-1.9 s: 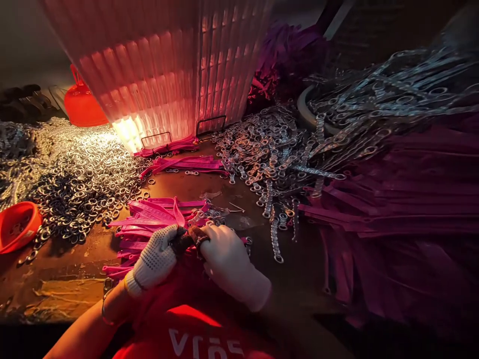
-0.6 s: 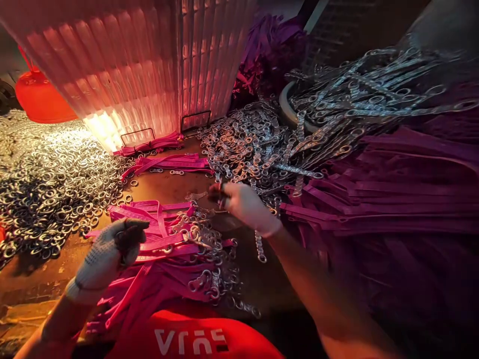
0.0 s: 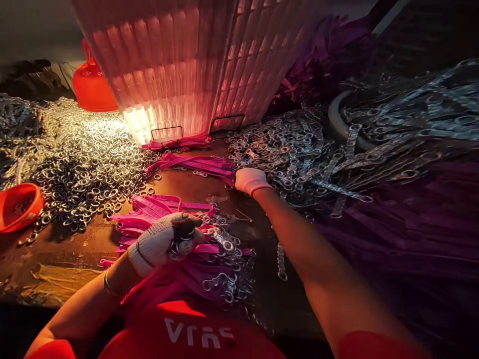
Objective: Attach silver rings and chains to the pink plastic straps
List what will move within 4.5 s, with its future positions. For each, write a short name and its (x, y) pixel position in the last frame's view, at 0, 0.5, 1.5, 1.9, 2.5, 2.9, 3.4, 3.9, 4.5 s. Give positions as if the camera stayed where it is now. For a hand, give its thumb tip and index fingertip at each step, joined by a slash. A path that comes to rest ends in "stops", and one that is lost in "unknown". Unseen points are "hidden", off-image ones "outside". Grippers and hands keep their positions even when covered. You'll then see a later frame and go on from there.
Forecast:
small metal pliers: (233, 179) (250, 214) (221, 257) (236, 236) (211, 245) (215, 234) (252, 211) (242, 223) (207, 220)
handful of silver rings: (180, 242) (179, 245) (177, 246) (177, 247) (173, 260) hidden hidden hidden hidden
pink plastic strap: hidden hidden hidden hidden hidden hidden hidden (215, 178) (201, 201)
silver chain link: hidden (229, 200) (200, 227) (205, 226) (196, 236) (205, 223) (235, 194) (231, 210) (207, 211)
left hand: (199, 219)/(202, 233) (190, 227)/(201, 227) (199, 225)/(195, 235) (184, 221)/(195, 231) (196, 239)/(189, 254) (205, 232)/(197, 242) (222, 175)/(224, 178) (214, 180)/(208, 178) (202, 217)/(195, 228)
right hand: (229, 176)/(234, 176) (242, 216)/(231, 201) (212, 249)/(202, 241) (211, 230)/(211, 220) (203, 245)/(185, 225) (218, 239)/(214, 243) (241, 205)/(237, 213) (237, 224)/(224, 216) (213, 225)/(208, 230)

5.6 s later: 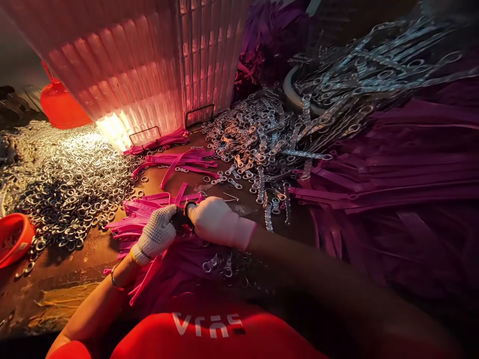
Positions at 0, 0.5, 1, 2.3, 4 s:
small metal pliers: (189, 212) (221, 184) (223, 183) (211, 211) (212, 192)
left hand: (182, 219)/(186, 224) (159, 199)/(169, 207) (182, 221)/(185, 205) (205, 201)/(199, 203) unknown
right hand: (194, 219)/(192, 217) (222, 193)/(218, 193) (221, 189)/(207, 180) (215, 215)/(206, 213) (219, 199)/(214, 198)

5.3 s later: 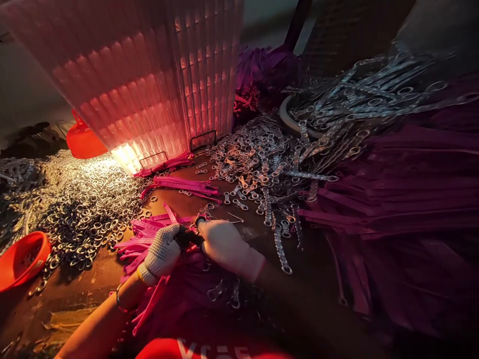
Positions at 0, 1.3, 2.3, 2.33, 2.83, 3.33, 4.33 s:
small metal pliers: (198, 228) (228, 203) (226, 218) (227, 217) (226, 222) (226, 221) (210, 239)
left hand: (188, 234)/(190, 242) (186, 228)/(185, 235) (197, 191)/(201, 194) (197, 187)/(200, 188) (183, 198)/(189, 197) (173, 179)/(170, 179) (205, 244)/(203, 251)
right hand: (207, 239)/(200, 236) (227, 209)/(214, 203) (223, 220)/(219, 225) (225, 219)/(220, 224) (228, 226)/(217, 221) (229, 225)/(220, 221) (221, 241)/(214, 245)

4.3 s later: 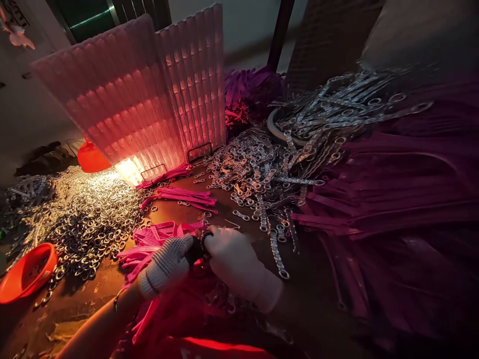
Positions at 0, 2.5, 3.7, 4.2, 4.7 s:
small metal pliers: (204, 244) (200, 242) (239, 220) (211, 225) (212, 239)
left hand: (199, 248)/(197, 255) (184, 228)/(188, 247) unknown
right hand: (215, 245)/(209, 250) (197, 246)/(184, 240) (233, 218)/(230, 220) (217, 231)/(210, 233) (218, 244)/(209, 240)

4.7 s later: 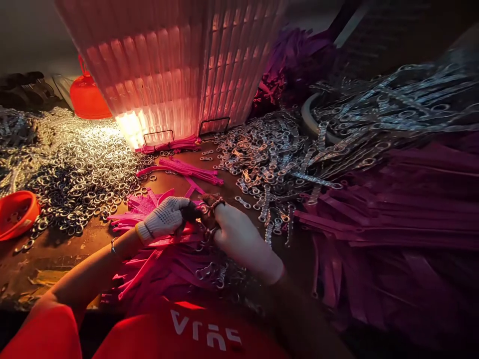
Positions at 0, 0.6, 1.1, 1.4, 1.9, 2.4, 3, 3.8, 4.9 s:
small metal pliers: (213, 216) (218, 228) (236, 201) (218, 210) (219, 218) (208, 243) (213, 234) (238, 213) (245, 224)
handful of silver rings: hidden hidden (181, 221) (182, 233) hidden hidden hidden hidden hidden
silver chain link: hidden hidden hidden (205, 220) (200, 218) (197, 215) (196, 223) (212, 196) (228, 210)
left hand: (191, 218)/(196, 221) (168, 197)/(171, 196) (187, 188)/(203, 199) (198, 216)/(204, 193) (202, 223)/(201, 225) (191, 207)/(194, 201) (197, 227)/(186, 238) (200, 183)/(197, 194) (194, 186)/(191, 186)
right hand: (219, 222)/(209, 217) (216, 224)/(213, 219) (239, 203)/(235, 201) (209, 211)/(198, 200) (201, 221)/(193, 208) (190, 253)/(180, 236) (205, 229)/(190, 214) (223, 210)/(218, 209) (234, 221)/(230, 216)

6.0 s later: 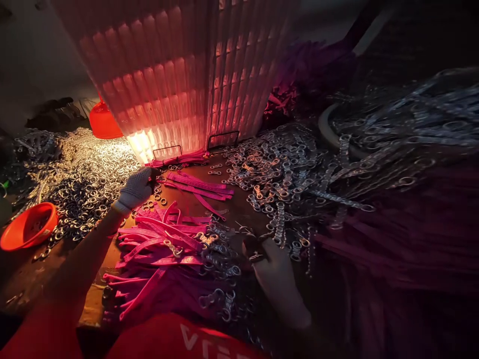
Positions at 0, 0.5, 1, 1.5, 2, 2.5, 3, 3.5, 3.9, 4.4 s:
small metal pliers: (257, 248) (200, 253) (210, 258) (216, 258) (210, 254) (254, 213) (251, 203) (226, 254) (248, 291) (233, 256)
handful of silver rings: hidden hidden hidden hidden hidden hidden (180, 245) (184, 273) (177, 277) (170, 281)
silver chain link: (244, 231) (186, 244) (191, 247) (204, 243) (206, 242) hidden hidden hidden hidden hidden
left hand: (153, 182)/(159, 176) (180, 227)/(186, 217) (183, 235)/(180, 250) (199, 260)/(200, 267) (181, 269)/(192, 272) (169, 226)/(176, 234) (189, 241)/(196, 231) (202, 251)/(204, 243) (181, 237)/(186, 230) (195, 255)/(187, 265)
right hand: (244, 238)/(236, 233) (191, 252)/(184, 250) (211, 262)/(198, 263) (224, 271)/(212, 262) (214, 271)/(213, 266) (253, 218)/(250, 213) (251, 208)/(247, 204) (208, 256)/(203, 233) (211, 266)/(208, 248) (215, 253)/(203, 239)

